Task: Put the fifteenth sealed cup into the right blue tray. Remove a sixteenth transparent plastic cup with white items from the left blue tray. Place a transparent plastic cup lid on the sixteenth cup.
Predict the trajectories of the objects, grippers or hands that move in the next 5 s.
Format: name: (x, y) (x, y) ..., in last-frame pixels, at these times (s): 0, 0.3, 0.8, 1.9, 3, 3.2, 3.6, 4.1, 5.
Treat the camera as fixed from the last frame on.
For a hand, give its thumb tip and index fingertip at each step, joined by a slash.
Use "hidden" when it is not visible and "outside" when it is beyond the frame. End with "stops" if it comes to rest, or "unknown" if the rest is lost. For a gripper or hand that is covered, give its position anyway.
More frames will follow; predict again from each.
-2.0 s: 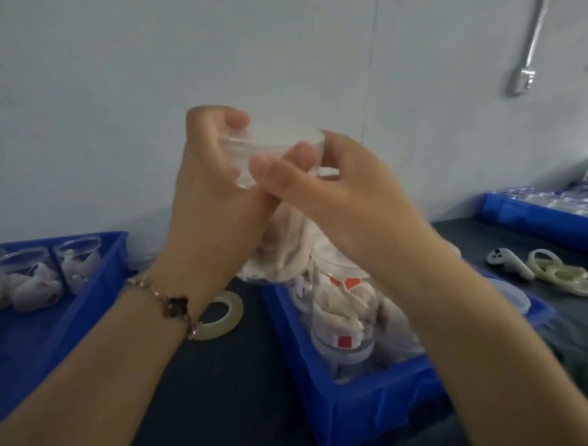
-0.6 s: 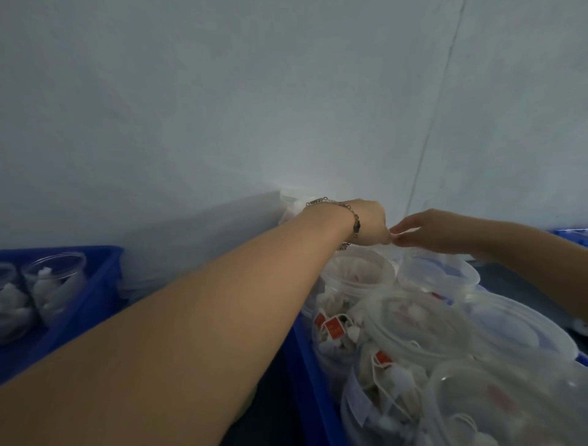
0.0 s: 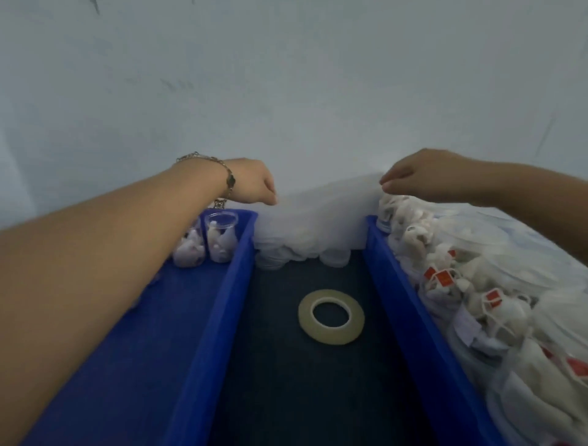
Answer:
clear plastic cup of tea bags: hidden (37, 318) (37, 318) (130, 242) (281, 307) (281, 309) (281, 308) (290, 313) (290, 316)
translucent plastic lid: hidden hidden hidden hidden hidden hidden (331, 260) (328, 258) (287, 298)
left hand: (278, 199)/(275, 198) (144, 250)/(140, 252) (17, 326)/outside (154, 217)/(116, 218) (310, 318)/(259, 288) (308, 324)/(256, 290) (312, 320)/(257, 290) (319, 332)/(267, 298) (320, 329)/(270, 292)
right hand: (379, 182)/(375, 182) (250, 248)/(249, 241) (97, 333)/(116, 301) (133, 248)/(145, 235) (327, 279)/(326, 267) (322, 273)/(324, 259) (340, 259)/(337, 249) (349, 259)/(352, 247) (282, 319)/(280, 280)

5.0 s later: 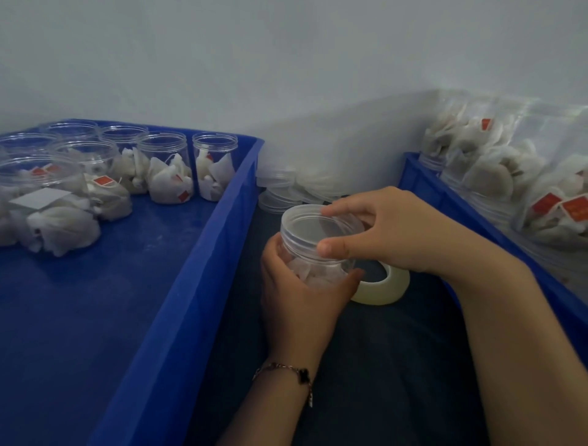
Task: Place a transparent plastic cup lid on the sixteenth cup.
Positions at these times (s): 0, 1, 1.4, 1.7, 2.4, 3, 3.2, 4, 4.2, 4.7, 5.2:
translucent plastic lid: (322, 227) (323, 228) (325, 220) (322, 226) (322, 230) (320, 231) (320, 232) (312, 231) (311, 232) (316, 231) (311, 223)
roll of clear yellowish tape: (373, 278) (373, 278) (373, 278) (373, 278) (373, 278) (373, 278) (373, 278) (373, 278) (373, 278) (373, 278) (402, 302)
left hand: (370, 279)/(289, 224) (370, 278)/(288, 226) (370, 280)/(289, 226) (371, 280)/(289, 225) (371, 277)/(291, 226) (365, 277)/(290, 227) (372, 276)/(292, 227) (352, 273)/(297, 235) (366, 264)/(280, 216) (368, 278)/(283, 218) (341, 263)/(265, 208)
right hand: (322, 254)/(306, 206) (301, 256)/(294, 194) (309, 251)/(302, 202) (309, 255)/(301, 206) (303, 265)/(294, 199) (315, 272)/(297, 213) (329, 237)/(320, 218) (265, 238)/(282, 191) (264, 241)/(276, 182) (356, 183)/(348, 176) (353, 318)/(360, 296)

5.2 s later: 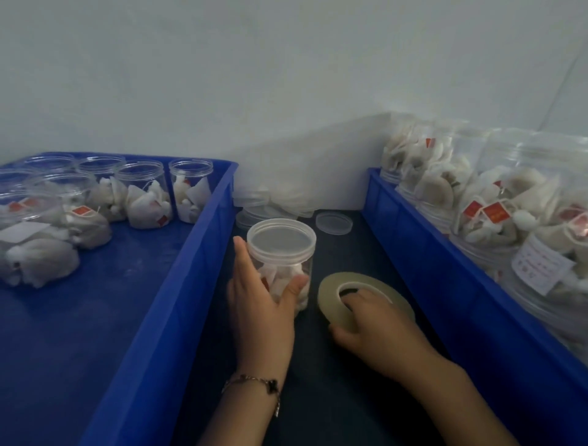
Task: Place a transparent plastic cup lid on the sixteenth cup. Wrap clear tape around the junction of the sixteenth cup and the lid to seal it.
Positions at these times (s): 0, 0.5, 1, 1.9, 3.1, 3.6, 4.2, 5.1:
clear plastic cup of tea bags: (282, 270) (280, 269) (280, 269) (280, 269) (280, 269) (280, 269) (283, 276) (262, 285)
translucent plastic lid: (281, 239) (278, 237) (278, 237) (278, 237) (278, 237) (278, 237) (283, 240) (255, 245)
roll of clear yellowish tape: (365, 303) (375, 271) (352, 289) (340, 308) (372, 263) (367, 259) (370, 258) (396, 258)
left hand: (309, 273)/(237, 229) (350, 287)/(322, 244) (334, 282)/(340, 291) (282, 262)/(285, 267) (251, 261)/(253, 270) (250, 260)/(251, 268) (283, 260)/(238, 227) (299, 257)/(238, 224)
right hand: (325, 323)/(331, 302) (361, 287)/(371, 274) (344, 297)/(346, 291) (341, 347)/(326, 311) (353, 269)/(376, 236) (350, 262)/(373, 231) (364, 255)/(380, 227) (396, 249)/(418, 224)

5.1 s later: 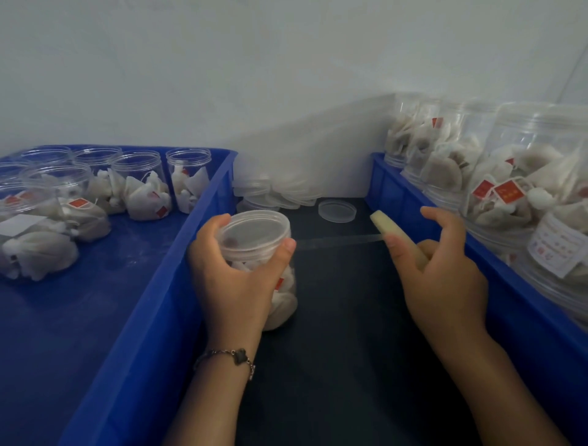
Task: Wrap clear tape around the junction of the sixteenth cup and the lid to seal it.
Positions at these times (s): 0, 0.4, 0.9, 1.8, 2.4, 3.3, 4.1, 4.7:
clear plastic cup of tea bags: (260, 273) (299, 310) (323, 318) (297, 300) (307, 312) (302, 301) (337, 323) (353, 323)
translucent plastic lid: (253, 233) (294, 245) (325, 255) (296, 239) (313, 250) (308, 242) (346, 255) (363, 261)
roll of clear yellowish tape: (401, 241) (397, 244) (360, 250) (378, 249) (375, 256) (371, 267) (357, 251) hidden
left hand: (297, 243)/(233, 210) (300, 248)/(278, 216) (309, 278)/(315, 225) (292, 238)/(293, 236) (305, 261)/(299, 233) (333, 274)/(297, 239) (358, 292)/(336, 261) (365, 312)/(318, 229)
right hand: (400, 232)/(424, 207) (382, 231)/(416, 209) (363, 255)/(356, 245) (366, 240)/(378, 231) (362, 253)/(369, 250) (340, 282)/(339, 251) (377, 266)/(371, 267) (365, 272)/(365, 267)

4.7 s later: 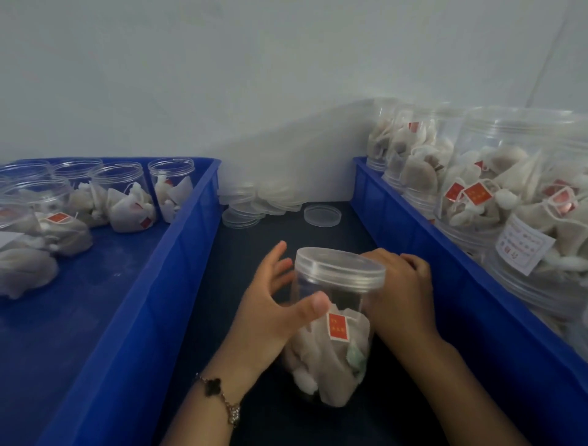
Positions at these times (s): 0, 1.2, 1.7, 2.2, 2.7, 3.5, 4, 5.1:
clear plastic cup of tea bags: (333, 328) (266, 307) (283, 316) (297, 336) (310, 316) (296, 307) (266, 310) (301, 334)
translucent plastic lid: (340, 267) (264, 248) (285, 249) (301, 259) (309, 249) (294, 264) (261, 259) (291, 269)
roll of clear yellowish tape: hidden (337, 262) (357, 266) (360, 290) (361, 289) (353, 268) (365, 252) (349, 279)
left hand: (338, 318)/(297, 236) (286, 264)/(240, 222) (304, 272)/(279, 233) (276, 308)/(308, 268) (267, 245)/(269, 216) (337, 299)/(289, 227) (302, 279)/(254, 237) (319, 304)/(279, 209)
right hand: (346, 276)/(346, 272) (345, 265)/(344, 239) (357, 258)/(364, 223) (344, 264)/(322, 241) (343, 256)/(326, 220) (341, 272)/(346, 224) (326, 303)/(334, 212) (333, 264)/(319, 230)

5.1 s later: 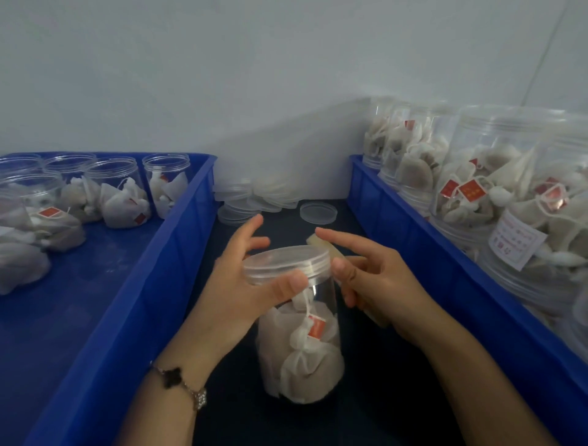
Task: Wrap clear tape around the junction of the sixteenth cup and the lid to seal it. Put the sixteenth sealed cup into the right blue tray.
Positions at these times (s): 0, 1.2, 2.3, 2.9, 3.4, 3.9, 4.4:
clear plastic cup of tea bags: (297, 327) (271, 288) (280, 294) outside outside outside outside
translucent plastic lid: (287, 263) (271, 244) (276, 254) outside outside outside outside
roll of clear yellowish tape: (345, 275) (352, 238) (337, 267) (337, 267) (337, 267) hidden hidden
left hand: (315, 297)/(276, 204) (310, 243)/(259, 210) (252, 251)/(258, 243) outside outside outside outside
right hand: (329, 259)/(315, 225) (303, 238)/(301, 217) (270, 302)/(321, 225) outside outside outside outside

